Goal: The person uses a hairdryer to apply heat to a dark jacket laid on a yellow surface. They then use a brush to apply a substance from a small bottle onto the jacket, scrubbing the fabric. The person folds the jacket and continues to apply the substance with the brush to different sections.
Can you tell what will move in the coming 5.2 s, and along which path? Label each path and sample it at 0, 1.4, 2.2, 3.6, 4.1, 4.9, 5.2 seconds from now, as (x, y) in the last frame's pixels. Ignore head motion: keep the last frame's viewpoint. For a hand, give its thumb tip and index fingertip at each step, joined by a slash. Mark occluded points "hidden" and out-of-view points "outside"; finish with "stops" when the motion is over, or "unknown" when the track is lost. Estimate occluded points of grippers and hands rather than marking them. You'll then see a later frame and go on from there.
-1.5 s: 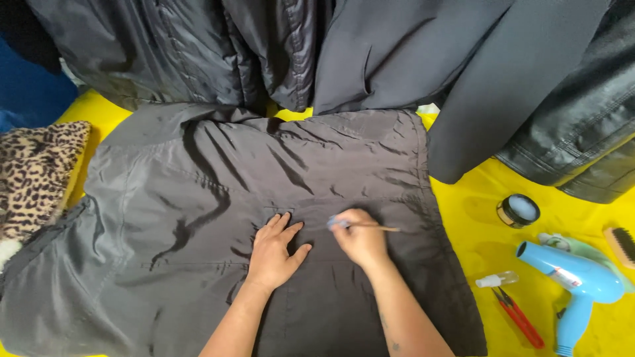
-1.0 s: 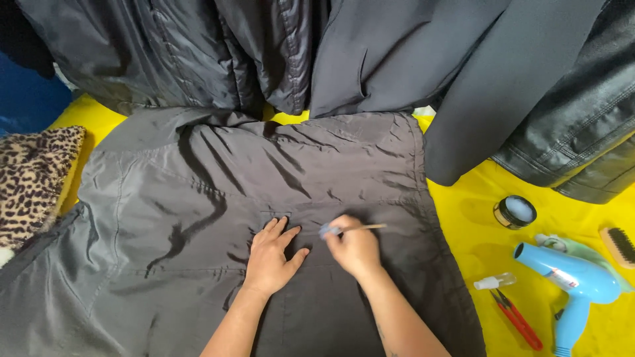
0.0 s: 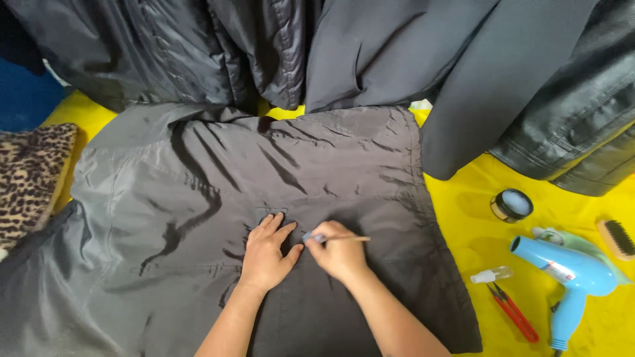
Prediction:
thin cloth-tipped stick brush: (337, 238) (383, 216) (347, 229) (408, 215) (419, 207) (388, 224) (437, 217)
right hand: (311, 241)/(316, 237) (351, 220)/(355, 215) (324, 239)/(324, 236) (385, 215)/(389, 208) (389, 213)/(394, 207) (367, 227)/(373, 223) (407, 217)/(413, 214)

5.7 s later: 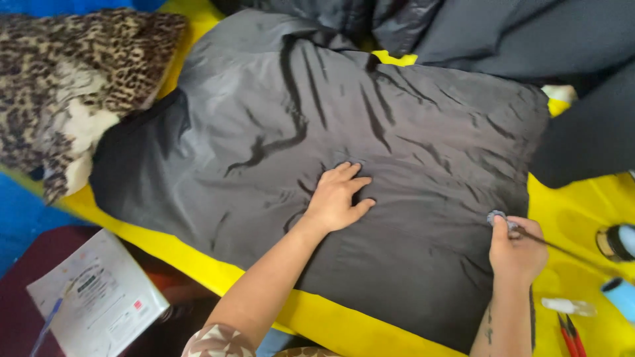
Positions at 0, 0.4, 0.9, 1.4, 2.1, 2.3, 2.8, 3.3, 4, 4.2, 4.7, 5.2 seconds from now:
thin cloth-tipped stick brush: (546, 244) (559, 244) (558, 244) (554, 241) (498, 238) (459, 267) (447, 281) (446, 272) (493, 239) (457, 259) (487, 229) (391, 183)
left hand: (371, 203)/(368, 180) (370, 203)/(369, 181) (374, 204)/(371, 182) (374, 204)/(373, 181) (383, 210)/(375, 182) (385, 234)/(376, 201) (368, 297)/(374, 262) (325, 304)/(329, 292) (201, 265)/(196, 267) (251, 268)/(246, 267) (380, 205)/(377, 183) (367, 183)/(370, 163)
right hand: (497, 220)/(501, 229) (500, 222)/(507, 233) (498, 222)/(504, 227) (493, 222)/(500, 225) (450, 224)/(460, 223) (410, 240)/(417, 235) (405, 254)/(413, 256) (400, 246)/(405, 249) (470, 217)/(495, 200) (439, 226)/(441, 205) (469, 214)/(471, 214) (385, 182)/(389, 178)

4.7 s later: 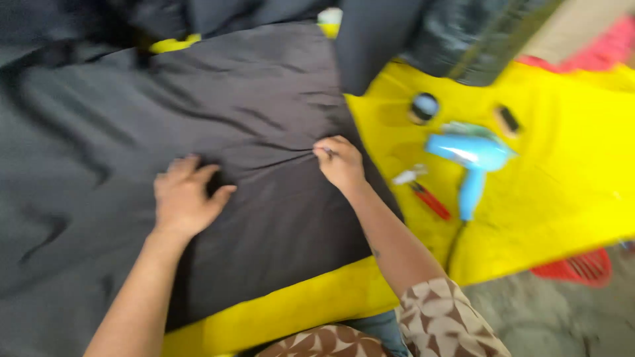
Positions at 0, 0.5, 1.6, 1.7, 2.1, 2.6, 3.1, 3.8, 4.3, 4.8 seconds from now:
thin cloth-tipped stick brush: (329, 153) (234, 161) (242, 141) (238, 129) (249, 148) (255, 152) (276, 146) (305, 138) (318, 133) (314, 132)
left hand: (228, 188)/(215, 169) (211, 174)/(203, 154) (218, 173)/(190, 151) (217, 173)/(189, 151) (221, 174)/(191, 150) stops
right hand: (310, 149)/(314, 147) (227, 164)/(231, 158) (214, 160)/(222, 152) (214, 152)/(222, 144) (226, 162)/(234, 154) (241, 160)/(250, 157) (249, 162)/(258, 157) (280, 146)/(287, 139) (291, 137)/(300, 134) (291, 136)/(297, 131)

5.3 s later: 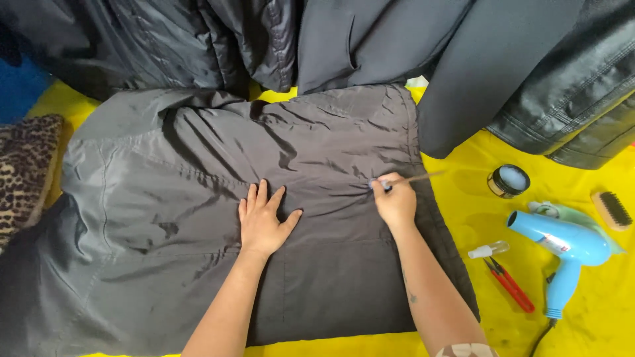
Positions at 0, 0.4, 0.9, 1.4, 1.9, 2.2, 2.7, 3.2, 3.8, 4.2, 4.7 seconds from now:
thin cloth-tipped stick brush: (407, 179) (441, 195) (400, 200) (397, 216) (415, 207) (416, 206) (397, 211) (391, 208) (393, 201) (393, 214) (407, 201)
right hand: (373, 184)/(379, 181) (392, 192)/(395, 188) (361, 215)/(363, 212) (354, 217)/(358, 208) (369, 206)/(375, 199) (369, 206)/(375, 198) (361, 220)/(363, 214) (358, 216)/(364, 209) (359, 215)/(366, 209) (355, 218)/(362, 214) (362, 206)/(368, 201)

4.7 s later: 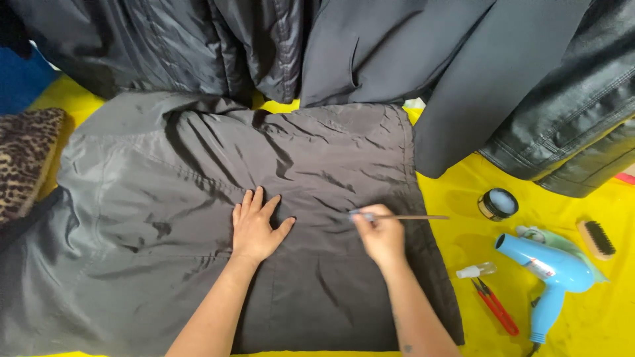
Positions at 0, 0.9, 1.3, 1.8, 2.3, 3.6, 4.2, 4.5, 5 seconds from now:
thin cloth-tipped stick brush: (399, 217) (404, 213) (373, 226) (369, 241) (381, 249) (364, 244) (403, 229) (448, 277) (476, 252)
left hand: (294, 221)/(279, 199) (291, 221)/(277, 199) (293, 221)/(279, 199) (295, 220)/(280, 198) (295, 220)/(280, 199) (291, 222)/(277, 201) (320, 275)/(305, 234) (356, 320)/(353, 276) (207, 327)/(187, 296)
right hand: (355, 219)/(361, 214) (372, 217)/(379, 215) (343, 230)/(348, 228) (338, 240)/(342, 233) (335, 243)/(338, 238) (329, 251)/(334, 245) (379, 223)/(387, 211) (407, 250)/(421, 240) (465, 242)/(473, 253)

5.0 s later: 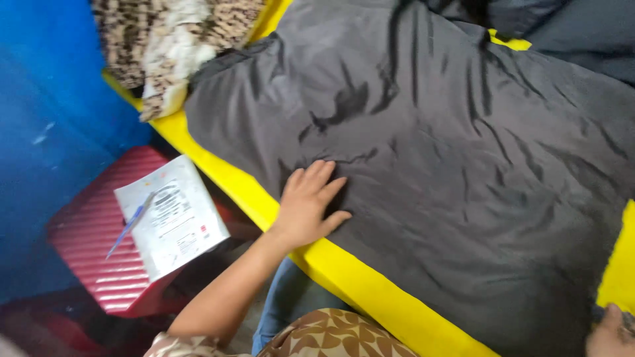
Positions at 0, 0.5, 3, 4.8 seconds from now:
dark gray jacket: (417, 159) (417, 159) (427, 251) hidden
thin cloth-tipped stick brush: (625, 323) (629, 287) outside outside
left hand: (348, 212)/(342, 178) (247, 180)/(224, 150) unknown
right hand: (613, 304)/(614, 320) (603, 295)/outside (403, 126)/(417, 49) unknown

